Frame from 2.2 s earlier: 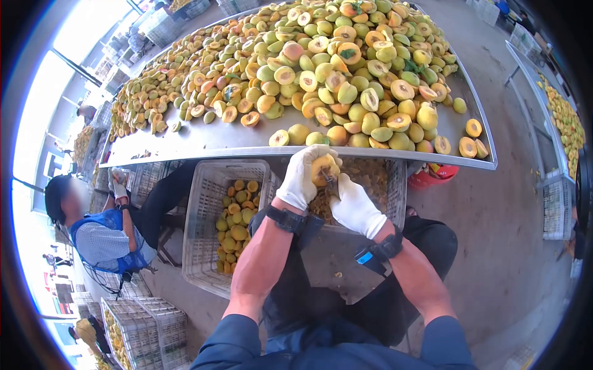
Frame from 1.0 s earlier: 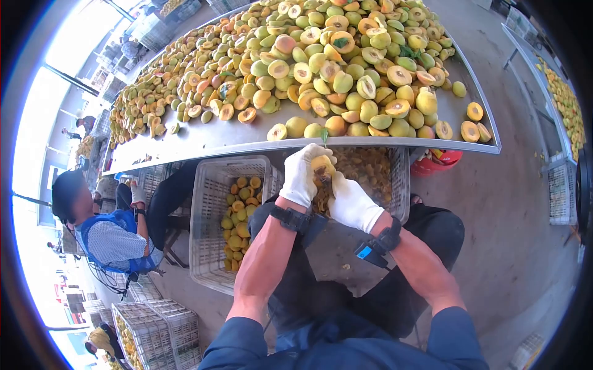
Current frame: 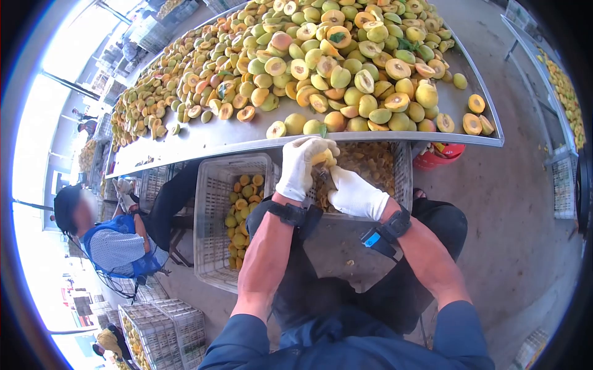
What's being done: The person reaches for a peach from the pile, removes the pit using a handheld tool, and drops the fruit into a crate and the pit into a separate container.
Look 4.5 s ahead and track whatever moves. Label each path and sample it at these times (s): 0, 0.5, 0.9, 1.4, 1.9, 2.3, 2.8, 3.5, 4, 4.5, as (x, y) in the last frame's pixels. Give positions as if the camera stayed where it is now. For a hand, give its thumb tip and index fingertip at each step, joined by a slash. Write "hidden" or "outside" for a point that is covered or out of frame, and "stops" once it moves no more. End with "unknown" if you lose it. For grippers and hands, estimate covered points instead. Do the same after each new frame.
metal pitting knife: (326, 174) (330, 173) (324, 184) (354, 163) (342, 164) (339, 163) (328, 163) (335, 162) (328, 166) (327, 167)
pale yellow peach half: (276, 130) (276, 130) (276, 130) (276, 130) (276, 130) (271, 129) (263, 127) (337, 140) (331, 148) (311, 140)
left hand: (322, 143)/(329, 144) (324, 136)/(335, 138) (325, 148)/(333, 153) (326, 149)/(322, 137) (241, 154)/(232, 156) (283, 128)/(275, 124) (259, 118)/(263, 124) (317, 135)/(336, 128) (319, 134)/(341, 133) (297, 124)/(317, 126)
right hand: (330, 191)/(330, 180) (329, 188)/(332, 188) (326, 204)/(328, 204) (350, 185)/(343, 184) (340, 187)/(337, 179) (338, 185)/(338, 179) (324, 182)/(323, 171) (329, 178)/(330, 166) (322, 180)/(328, 164) (323, 183)/(330, 173)

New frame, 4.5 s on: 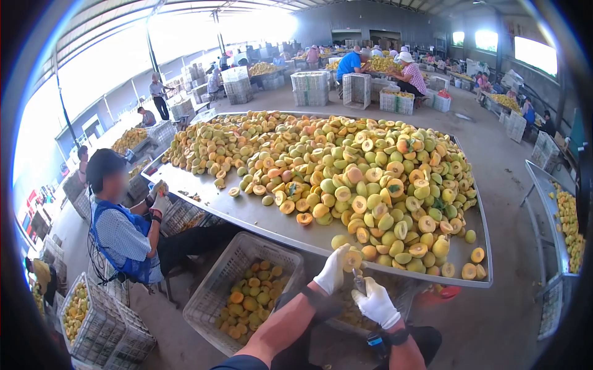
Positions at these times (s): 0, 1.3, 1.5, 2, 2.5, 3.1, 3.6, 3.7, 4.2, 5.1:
metal pitting knife: (359, 282) (366, 274) (363, 273) (364, 279) (364, 275) (360, 275) (360, 281) (361, 280) (370, 275) (363, 285)
pale yellow peach half: (351, 260) (362, 264) (360, 265) (362, 269) (361, 265) (356, 266) (357, 270) (358, 270) (359, 262) (362, 271)
left hand: (348, 246)/(360, 252) (356, 249)/(371, 253) (355, 251)/(368, 253) (363, 256)/(373, 263) (355, 255)/(369, 252) (349, 258)/(362, 254) (353, 261)/(364, 260) (355, 260)/(366, 259) (359, 243)/(369, 255) (367, 257)/(366, 271)
right hand: (353, 292)/(359, 287) (362, 283)/(369, 279) (361, 283)/(367, 277) (362, 290)/(367, 283) (362, 283)/(368, 276) (359, 282)/(364, 277) (359, 290)/(364, 281) (360, 289)/(365, 280) (369, 282)/(375, 277) (362, 295)/(366, 285)

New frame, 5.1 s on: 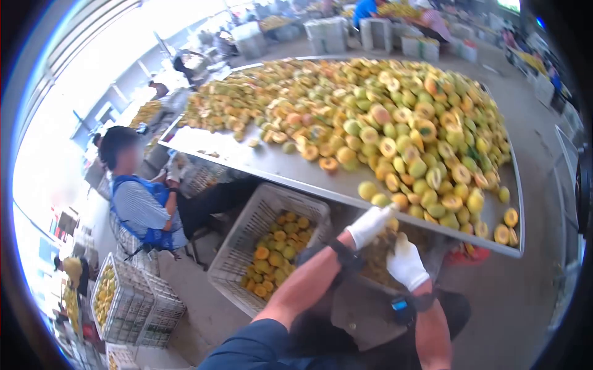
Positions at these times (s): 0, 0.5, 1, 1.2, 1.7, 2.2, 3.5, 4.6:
metal pitting knife: (393, 240) (390, 237) (386, 234) (386, 236) (391, 241) (399, 240) (406, 244) (399, 226)
pale yellow peach half: (392, 224) (393, 219) (391, 220) (390, 221) (399, 229) (366, 201) (285, 216) hidden
yellow-green peach half: (368, 191) (368, 191) (368, 191) (368, 191) (368, 191) (368, 191) (368, 191) (384, 205)
left hand: (397, 207)/(396, 224) (394, 209)/(398, 212) (397, 210)/(402, 213) (397, 210)/(400, 213) (405, 220)/(408, 224) (366, 189)/(375, 187) (301, 199)/(292, 196) (370, 194)/(393, 194)
right hand: (391, 251)/(395, 239) (379, 242)/(384, 231) (380, 246)/(378, 243) (380, 244)/(380, 236) (382, 254)/(380, 246) (398, 250)/(400, 241) (414, 254)/(414, 248) (400, 240)/(405, 226)

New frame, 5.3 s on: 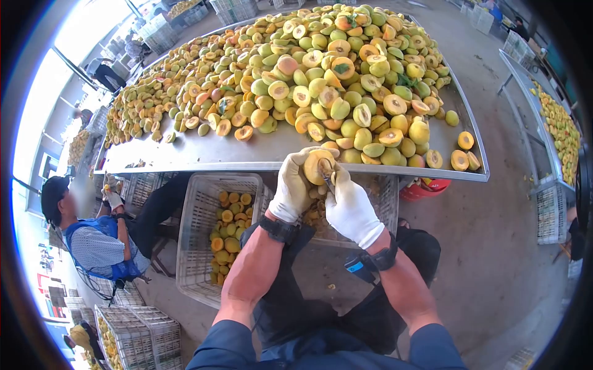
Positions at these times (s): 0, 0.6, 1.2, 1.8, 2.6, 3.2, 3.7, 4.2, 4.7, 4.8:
metal pitting knife: (328, 179) (331, 191) (322, 199) (323, 198) (327, 202) (338, 196) (348, 190) (361, 201) (354, 201) (353, 204)
yellow-green peach half: (319, 166) (327, 165) (329, 172) (331, 180) (335, 183) (310, 169) (336, 189) (321, 189) hidden hidden
left hand: (302, 153)/(330, 154) (331, 154)/(338, 155) (331, 178)/(334, 184) (324, 162)/(334, 167) (330, 167)/(340, 175) (300, 155)/(311, 154) (341, 191)/(337, 186) (323, 183)/(314, 168) (234, 171)/(225, 169) (266, 151)/(260, 145)
right hand: (332, 193)/(333, 176) (326, 203)/(326, 192) (321, 218)/(316, 207) (323, 217)/(322, 210) (326, 219)/(324, 216) (345, 214)/(341, 205) (362, 212)/(350, 175) (364, 210)/(366, 203) (363, 213)/(361, 206) (361, 215)/(359, 206)

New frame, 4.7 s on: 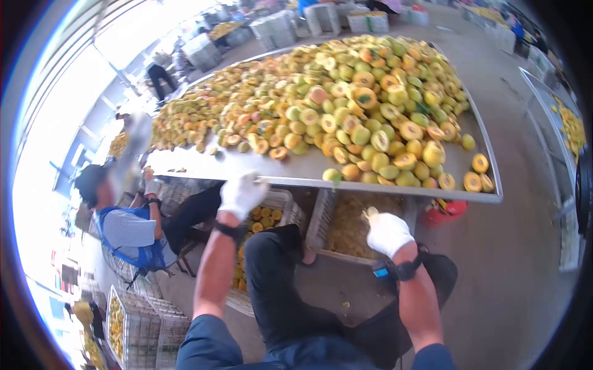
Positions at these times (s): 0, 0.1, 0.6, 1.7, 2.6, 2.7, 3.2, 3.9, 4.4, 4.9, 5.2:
metal pitting knife: (367, 216) (366, 218) (365, 218) (357, 201) (346, 204) (345, 203) (344, 207) (342, 212) (346, 208) (340, 214) (332, 218)
orange-fleshed peach half: hidden hidden hidden (317, 185) (334, 193) (334, 193) (334, 195) (338, 197) (338, 190) (340, 191) (334, 195)
left hand: (266, 181)/(259, 179) (294, 167)/(290, 162) (331, 143)/(329, 135) (304, 176)/(321, 171) (326, 178)/(342, 176) (330, 181)/(340, 177) (329, 179)/(341, 180) (337, 182)/(347, 183) (340, 173)/(350, 176) (345, 187)/(350, 186) (343, 199)/(347, 199)
right hand: (373, 226)/(374, 221) (372, 229)/(372, 222) (375, 229)/(374, 219) (361, 214)/(359, 195) (347, 212)/(352, 205) (346, 213)/(352, 206) (344, 217)/(350, 207) (341, 223)/(344, 210) (341, 222)/(340, 215) (336, 229)/(338, 226) (332, 231)/(331, 229)

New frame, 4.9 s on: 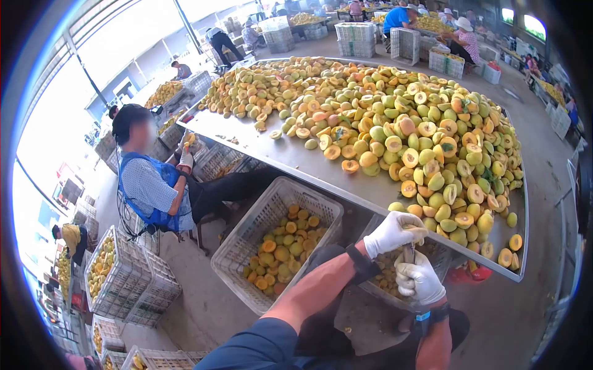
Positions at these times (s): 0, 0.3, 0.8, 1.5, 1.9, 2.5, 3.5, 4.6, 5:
metal pitting knife: (410, 253) (402, 255) (407, 253) (426, 259) (417, 258) (421, 256) (428, 246) (433, 239) (435, 238)
greenish peach half: (397, 207) (397, 207) (397, 207) (397, 207) (397, 207) hidden (398, 221) (423, 235) (424, 231)
left hand: (421, 229)/(423, 229) (416, 240)/(417, 241) (421, 230)/(420, 234) (409, 242)/(409, 225) (318, 215)/(307, 209) (406, 216)/(397, 204) (401, 214)/(409, 213) (420, 216)/(428, 219) (406, 214)/(409, 220)
right hand: (401, 266)/(403, 264) (397, 267)/(397, 265) (398, 264)/(399, 261) (426, 269)/(430, 252) (422, 267)/(424, 262) (424, 269)/(427, 259) (425, 254)/(430, 243) (417, 247)/(424, 232) (417, 242)/(428, 226)

